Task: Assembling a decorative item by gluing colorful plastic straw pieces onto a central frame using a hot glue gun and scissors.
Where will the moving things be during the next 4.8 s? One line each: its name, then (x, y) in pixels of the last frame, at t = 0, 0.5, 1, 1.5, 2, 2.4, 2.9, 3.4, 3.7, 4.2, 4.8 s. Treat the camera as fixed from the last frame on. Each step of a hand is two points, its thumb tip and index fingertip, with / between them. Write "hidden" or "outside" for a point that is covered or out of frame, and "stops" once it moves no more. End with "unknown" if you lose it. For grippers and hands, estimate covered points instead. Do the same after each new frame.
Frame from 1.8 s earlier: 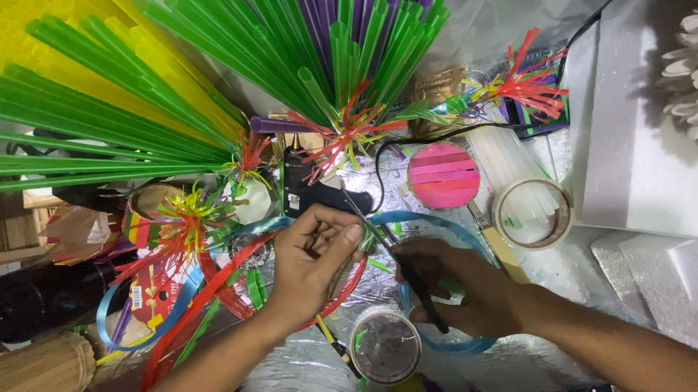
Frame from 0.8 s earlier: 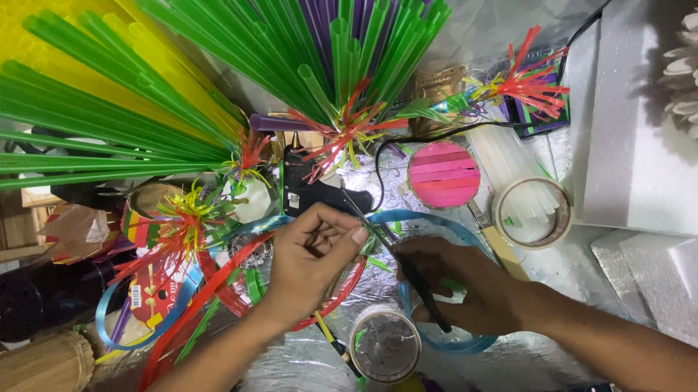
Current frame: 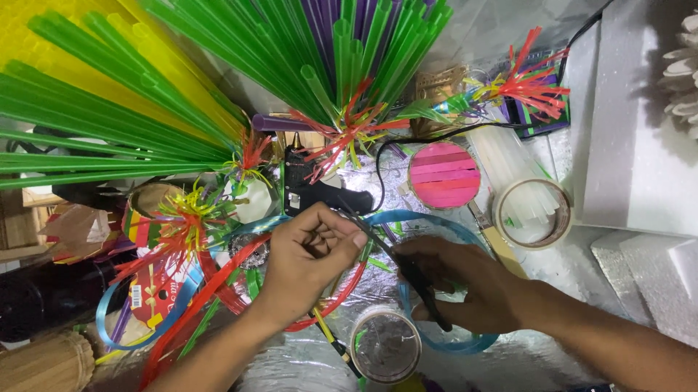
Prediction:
black-handled scissors: (404, 267) (403, 267) (403, 266) (423, 254) (420, 255) (417, 260) (417, 265) (416, 264) (404, 269) stops
small green straw piece: (366, 238) (365, 241) (365, 246) (363, 237) (374, 236) (376, 238) (375, 245) (359, 221) (345, 219) (349, 226) (354, 229)
left hand: (362, 238)/(355, 240) (361, 240)/(355, 241) (364, 246)/(355, 249) (361, 238)/(358, 233) (368, 245)/(367, 238) (371, 251)/(363, 224) (372, 250)/(381, 241) (351, 229)/(350, 225) (350, 228)/(345, 221) (354, 239)/(351, 234) (363, 240)/(357, 225)
right hand: (413, 314)/(396, 250) (413, 312)/(396, 250) (413, 311)/(396, 248) (418, 307)/(415, 237) (418, 307)/(415, 239) (419, 310)/(412, 238) (416, 306)/(410, 244) (416, 306)/(411, 244) (409, 318)/(398, 249) stops

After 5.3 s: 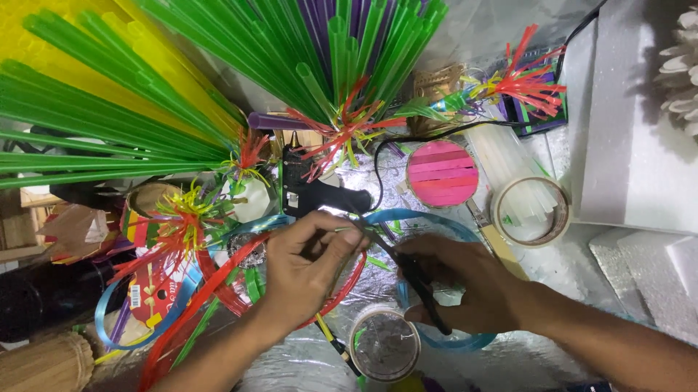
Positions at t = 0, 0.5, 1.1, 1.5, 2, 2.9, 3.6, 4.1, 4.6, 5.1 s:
small green straw piece: (350, 228) (355, 231) (355, 230) (355, 233) (355, 233) (359, 236) (365, 235) (360, 231) (354, 227) (354, 226)
left hand: (355, 234)/(359, 231) (360, 238)/(360, 238) (359, 236)/(361, 240) (360, 238)/(361, 240) (358, 240)/(363, 243) (364, 244)/(361, 237) (356, 240)/(363, 250) (354, 238)/(361, 250) stops

